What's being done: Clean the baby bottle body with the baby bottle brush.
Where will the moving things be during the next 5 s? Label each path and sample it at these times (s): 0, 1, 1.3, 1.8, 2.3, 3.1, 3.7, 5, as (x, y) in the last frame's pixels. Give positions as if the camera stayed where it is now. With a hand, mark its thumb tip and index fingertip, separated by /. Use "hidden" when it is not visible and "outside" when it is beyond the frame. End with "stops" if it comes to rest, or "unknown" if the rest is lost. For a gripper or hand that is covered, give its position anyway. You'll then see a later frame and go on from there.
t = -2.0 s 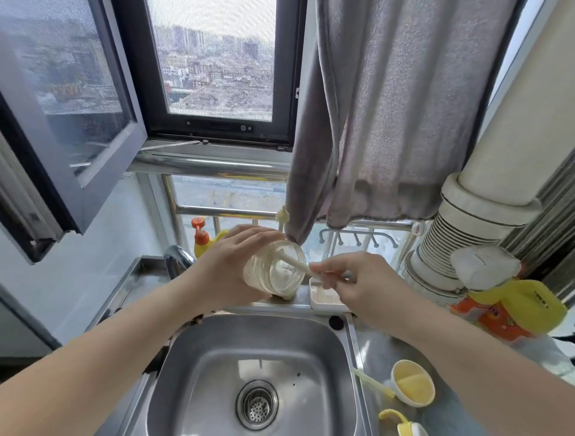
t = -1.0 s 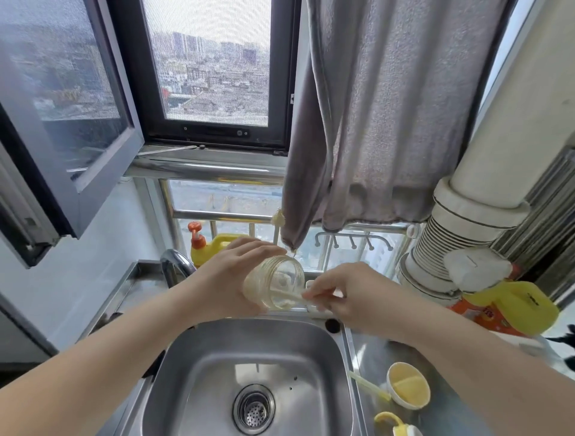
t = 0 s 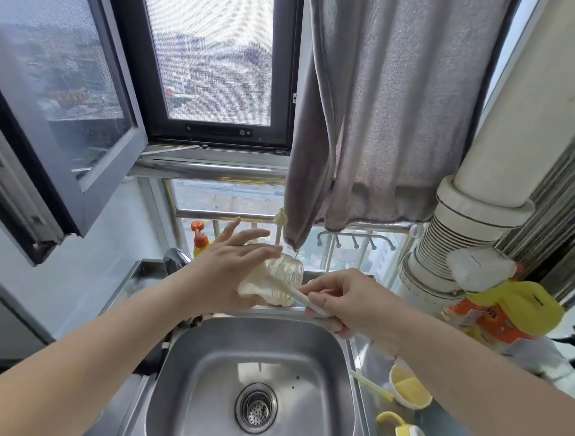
clear baby bottle body: (270, 279) (267, 272) (271, 281) (273, 280) (278, 290) (266, 292) (250, 284) (250, 260)
white bottle brush: (301, 298) (299, 269) (287, 298) (287, 295) (297, 297) (293, 317) (290, 271) (288, 247)
left hand: (269, 301)/(281, 254) (265, 301)/(280, 240) (275, 309)/(286, 250) (277, 310)/(290, 249) (279, 317)/(295, 260) (269, 313)/(280, 258) (263, 303)/(252, 246) (268, 284)/(250, 225)
right hand: (307, 296)/(295, 296) (314, 272)/(300, 267) (304, 302)/(293, 306) (308, 306)/(294, 308) (328, 307)/(317, 314) (300, 312)/(292, 320) (327, 292)/(302, 276) (292, 271)/(288, 240)

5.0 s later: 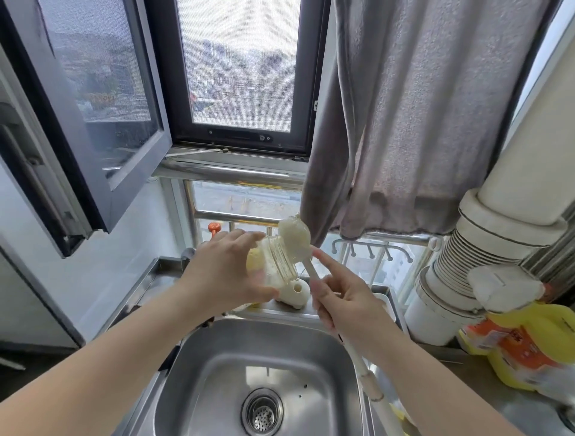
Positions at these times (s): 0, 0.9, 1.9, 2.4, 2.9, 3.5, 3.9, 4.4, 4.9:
clear baby bottle body: (265, 265) (254, 256) (252, 266) (256, 272) (253, 273) (250, 270) (253, 285) (243, 269) (242, 276)
white bottle brush: (304, 254) (291, 250) (282, 258) (293, 257) (284, 256) (282, 257) (281, 248) (285, 268) (289, 274)
left hand: (282, 290)/(266, 230) (272, 278)/(256, 220) (270, 288)/(257, 231) (278, 297)/(264, 236) (273, 295)/(261, 235) (270, 290)/(258, 231) (277, 300)/(268, 252) (271, 287)/(253, 242) (270, 286)/(257, 254)
right hand: (306, 279)/(304, 247) (300, 281)/(280, 241) (290, 274)/(281, 250) (299, 256)/(287, 243) (287, 260)/(304, 284) (288, 257)/(310, 280) (284, 252)/(309, 270) (288, 267)/(312, 282) (290, 271)/(315, 283)

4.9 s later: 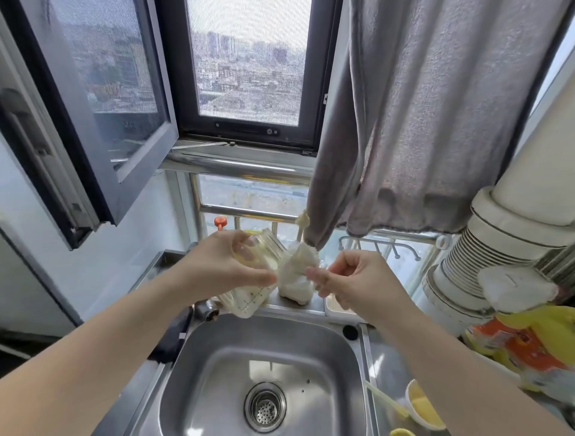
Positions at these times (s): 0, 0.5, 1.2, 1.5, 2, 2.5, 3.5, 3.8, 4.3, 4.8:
clear baby bottle body: (252, 271) (256, 276) (262, 272) (261, 279) (269, 286) (257, 268) (260, 273) (259, 266) (262, 261) (256, 261)
white bottle brush: (299, 271) (305, 256) (296, 253) (285, 251) (281, 239) (303, 245) (285, 241) (305, 244) (296, 240) (298, 239)
left hand: (280, 283)/(267, 250) (278, 280)/(270, 247) (284, 289)/(278, 244) (289, 291)/(276, 250) (290, 294)/(281, 253) (281, 284)/(270, 243) (279, 284)/(267, 237) (268, 284)/(265, 241) (284, 279)/(269, 230) (277, 278)/(263, 235)
right hand: (301, 268)/(325, 281) (310, 259)/(334, 274) (300, 258)/(324, 274) (288, 254)/(315, 269) (288, 243)/(311, 258) (305, 246)/(330, 259) (290, 244)/(315, 258) (309, 246)/(331, 260) (300, 242)/(322, 258) (298, 241)/(323, 254)

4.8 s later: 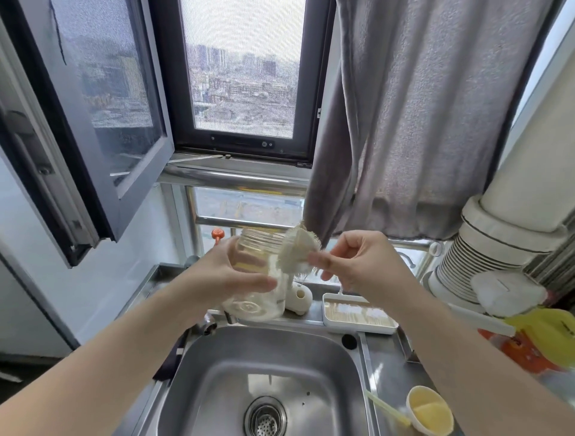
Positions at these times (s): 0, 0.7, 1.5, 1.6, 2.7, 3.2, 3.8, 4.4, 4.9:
clear baby bottle body: (259, 274) (253, 281) (252, 285) (262, 300) (271, 290) (255, 267) (249, 267) (260, 262) (267, 274)
white bottle brush: (300, 252) (303, 259) (298, 258) (271, 259) (280, 258) (287, 280) (274, 285) (293, 240) (287, 245)
left hand: (281, 291)/(264, 248) (268, 294)/(268, 259) (267, 300)/(268, 269) (278, 307)/(283, 272) (290, 298)/(285, 257) (267, 284)/(267, 243) (252, 276)/(266, 250) (260, 259)/(277, 245) (277, 284)/(279, 255)
right hand: (301, 254)/(325, 266) (304, 258)/(329, 270) (296, 260)/(322, 271) (279, 259)/(307, 268) (288, 258)/(311, 270) (292, 283)/(317, 290) (286, 290)/(309, 291) (304, 245)/(323, 258) (295, 248)/(315, 261)

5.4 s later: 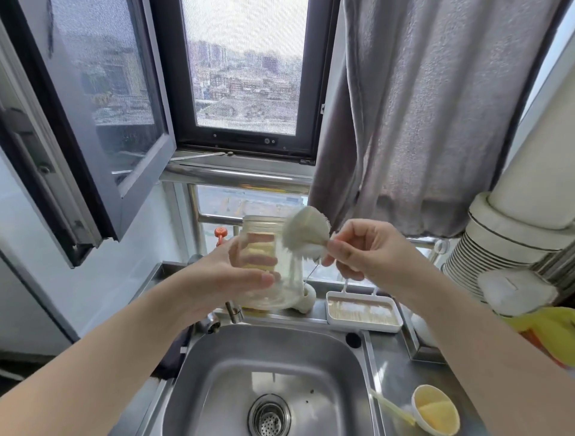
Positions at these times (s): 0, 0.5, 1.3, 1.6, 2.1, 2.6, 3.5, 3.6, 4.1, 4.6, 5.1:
clear baby bottle body: (270, 263) (260, 255) (256, 253) (262, 257) (255, 256) (263, 257) (273, 253) (271, 254) (270, 258) (276, 256) (273, 253)
white bottle brush: (309, 235) (301, 260) (291, 267) (290, 246) (296, 284) (306, 238) (302, 261) (300, 273) (321, 281) (324, 235) (322, 253)
left hand: (277, 297)/(275, 241) (262, 286)/(269, 238) (263, 278)/(266, 239) (266, 282)/(271, 239) (254, 278)/(263, 241) (263, 268)/(271, 244) (286, 287)/(281, 239) (277, 283)/(277, 236) (267, 280)/(275, 238) (271, 276)/(283, 237) (274, 277)/(279, 236)
right hand: (323, 249)/(332, 256) (320, 276)/(320, 276) (314, 286)/(327, 285) (314, 271)/(328, 271) (316, 295)/(325, 292) (327, 258)/(336, 259) (325, 279)/(336, 280) (326, 292)/(336, 291) (347, 293)/(354, 292) (351, 261)/(353, 259) (343, 266)/(354, 269)

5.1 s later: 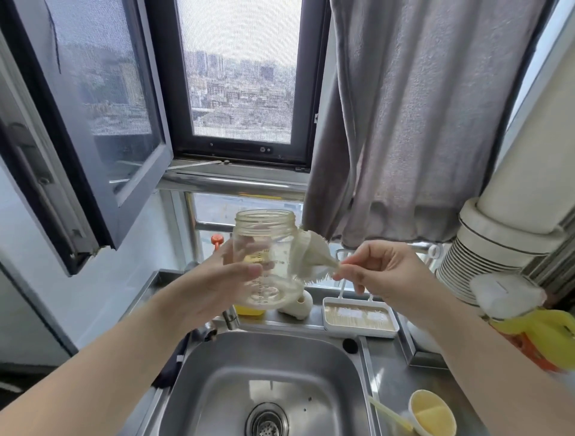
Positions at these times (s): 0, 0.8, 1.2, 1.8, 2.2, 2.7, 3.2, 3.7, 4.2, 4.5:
clear baby bottle body: (266, 259) (271, 239) (264, 229) (226, 207) (240, 222) (285, 222) (297, 235) (275, 227) (256, 230) (262, 217)
white bottle brush: (314, 258) (323, 235) (307, 218) (279, 235) (291, 215) (303, 236) (357, 247) (324, 241) (297, 286) (280, 256)
left hand: (265, 282)/(272, 242) (276, 256)/(278, 220) (266, 249)/(272, 218) (222, 223)/(242, 197) (231, 228)/(253, 205) (285, 237)/(295, 216) (306, 246)/(307, 214) (271, 225)/(285, 214) (261, 252)/(265, 210) (264, 245)/(278, 208)
right hand: (334, 271)/(344, 273) (349, 247)/(353, 246) (334, 230)/(340, 227) (300, 242)/(308, 240) (317, 226)/(321, 224) (337, 249)/(339, 244) (389, 258)/(389, 256) (357, 257)/(356, 253) (324, 288)/(334, 284) (316, 263)/(323, 259)

